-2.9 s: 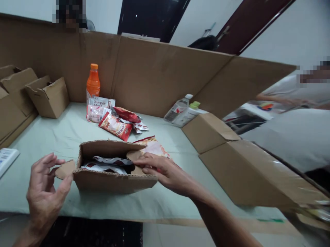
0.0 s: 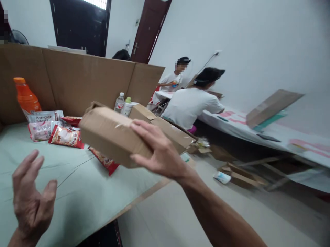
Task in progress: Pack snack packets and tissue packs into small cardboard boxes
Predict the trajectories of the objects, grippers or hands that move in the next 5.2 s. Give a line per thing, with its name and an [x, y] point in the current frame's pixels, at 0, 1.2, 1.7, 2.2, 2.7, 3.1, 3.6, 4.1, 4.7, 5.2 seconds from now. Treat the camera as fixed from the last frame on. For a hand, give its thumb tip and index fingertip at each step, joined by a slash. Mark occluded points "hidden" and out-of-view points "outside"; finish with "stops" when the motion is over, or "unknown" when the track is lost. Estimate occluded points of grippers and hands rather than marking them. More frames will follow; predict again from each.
taped cardboard box: [118, 136] [134, 124] stops
small cardboard box with torn flaps: outside outside outside outside [31, 192] [29, 193] [29, 191] [26, 195] [19, 208] [11, 210]
large red snack packet: [105, 161] [105, 161] [85, 167] [86, 162] [93, 158] [75, 153] [75, 153] [93, 159] [35, 139] [17, 200]
right hand: [133, 153]/[126, 126] [118, 150]/[120, 145] [96, 161]/[97, 162] [96, 157]/[98, 160] [100, 152]/[102, 151] [57, 188]/[51, 194] [91, 170]/[88, 167] [88, 159]/[96, 162] [63, 152]/[71, 161] [50, 198]/[52, 198]

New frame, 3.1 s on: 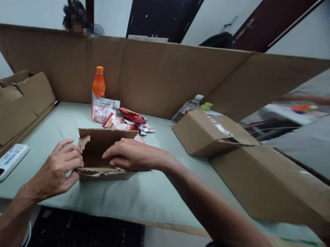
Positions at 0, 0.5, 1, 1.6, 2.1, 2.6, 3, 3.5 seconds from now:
small cardboard box with torn flaps: [107, 155] [105, 154] [102, 155] [101, 161] [100, 160] [109, 168] [111, 163] [109, 161]
large red snack packet: [139, 139] [139, 139] [143, 152] [127, 114] [87, 155] [97, 167] [100, 166] [100, 161]
small red and cream snack packet: [120, 123] [120, 123] [120, 123] [120, 123] [120, 123] [120, 123] [118, 127] [123, 142]
left hand: [75, 166]/[81, 173] [65, 164]/[70, 169] [64, 172]/[70, 171] [75, 171]/[74, 169] [76, 177]/[80, 176] [81, 179]/[86, 176] [78, 184]/[91, 177] [78, 179]/[99, 169]
right hand: [117, 161]/[110, 163] [148, 162]/[142, 157] [137, 149]/[142, 155] [141, 134]/[143, 145] [104, 165]/[104, 166] [114, 158]/[104, 162] [121, 123]/[119, 119] [123, 140]/[120, 133]

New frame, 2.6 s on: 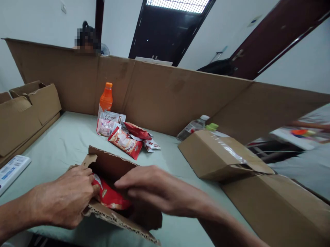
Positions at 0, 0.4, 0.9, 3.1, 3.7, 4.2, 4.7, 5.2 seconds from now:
small cardboard box with torn flaps: [121, 196] [122, 189] [119, 186] hidden [117, 203] [123, 200] [117, 195] [118, 192]
large red snack packet: [109, 194] [112, 193] [110, 187] hidden [107, 198] [110, 202] [116, 203] [112, 196]
small red and cream snack packet: [125, 142] [124, 141] [129, 157] [118, 151] stops
dark red snack packet: [137, 131] [137, 131] [137, 131] [126, 179] [129, 188] [120, 182] [113, 177] [101, 175]
left hand: [87, 205]/[94, 202] [84, 211]/[98, 202] [82, 203]/[107, 192] unknown
right hand: [129, 185]/[117, 189] [127, 138]/[125, 134] [129, 156]/[126, 148] [156, 181]/[140, 180] [164, 203]/[154, 213] unknown

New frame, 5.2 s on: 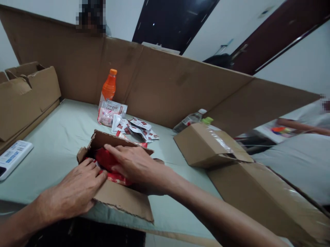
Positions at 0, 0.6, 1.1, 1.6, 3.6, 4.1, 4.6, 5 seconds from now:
small cardboard box with torn flaps: [121, 175] [116, 170] [115, 165] [118, 167] [113, 168] [103, 160] [204, 209] [228, 177]
large red snack packet: [116, 178] [114, 176] [110, 173] hidden hidden hidden hidden hidden
dark red snack packet: [107, 160] [119, 161] [119, 161] [119, 161] hidden hidden hidden hidden
left hand: [91, 196]/[105, 179] [88, 188]/[107, 178] [81, 171]/[80, 143] [88, 163]/[90, 143] [98, 156]/[105, 143] unknown
right hand: [114, 165]/[107, 151] [135, 155]/[124, 152] [146, 177]/[135, 176] [156, 173]/[144, 170] [141, 179]/[133, 164] [128, 188]/[124, 159] [236, 244]/[257, 220] [254, 197]/[283, 196]

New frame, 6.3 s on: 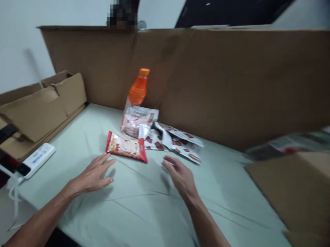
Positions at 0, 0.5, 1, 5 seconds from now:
cardboard box with notched flaps: [34, 117] [30, 115] [143, 215] [139, 229]
white Super Meal snack packet: [142, 116] [142, 116] [142, 116] [114, 206]
left hand: [107, 176]/[111, 159] [18, 105]/[15, 101] [82, 209]/[97, 224] [86, 228]/[105, 213]
right hand: [162, 160]/[161, 156] [171, 191]/[168, 187] [219, 220]/[189, 191] [138, 219]/[133, 226]

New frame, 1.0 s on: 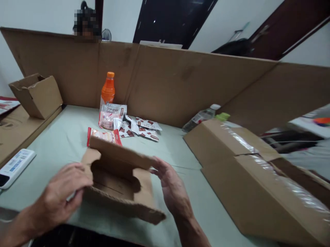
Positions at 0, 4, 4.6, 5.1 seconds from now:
small red and cream snack packet: [104, 137] [104, 137] [104, 137] [110, 143]
cardboard box with notched flaps: [121, 180] [118, 186] [121, 187] [123, 189]
white Super Meal snack packet: [114, 111] [100, 182] [112, 193] [112, 193]
left hand: [74, 184]/[87, 186] [79, 196]/[92, 181] [83, 203]/[95, 208] [78, 204]/[87, 212]
right hand: [164, 168]/[150, 158] [118, 185]/[116, 192] [113, 133]/[108, 127] [111, 147]/[112, 143]

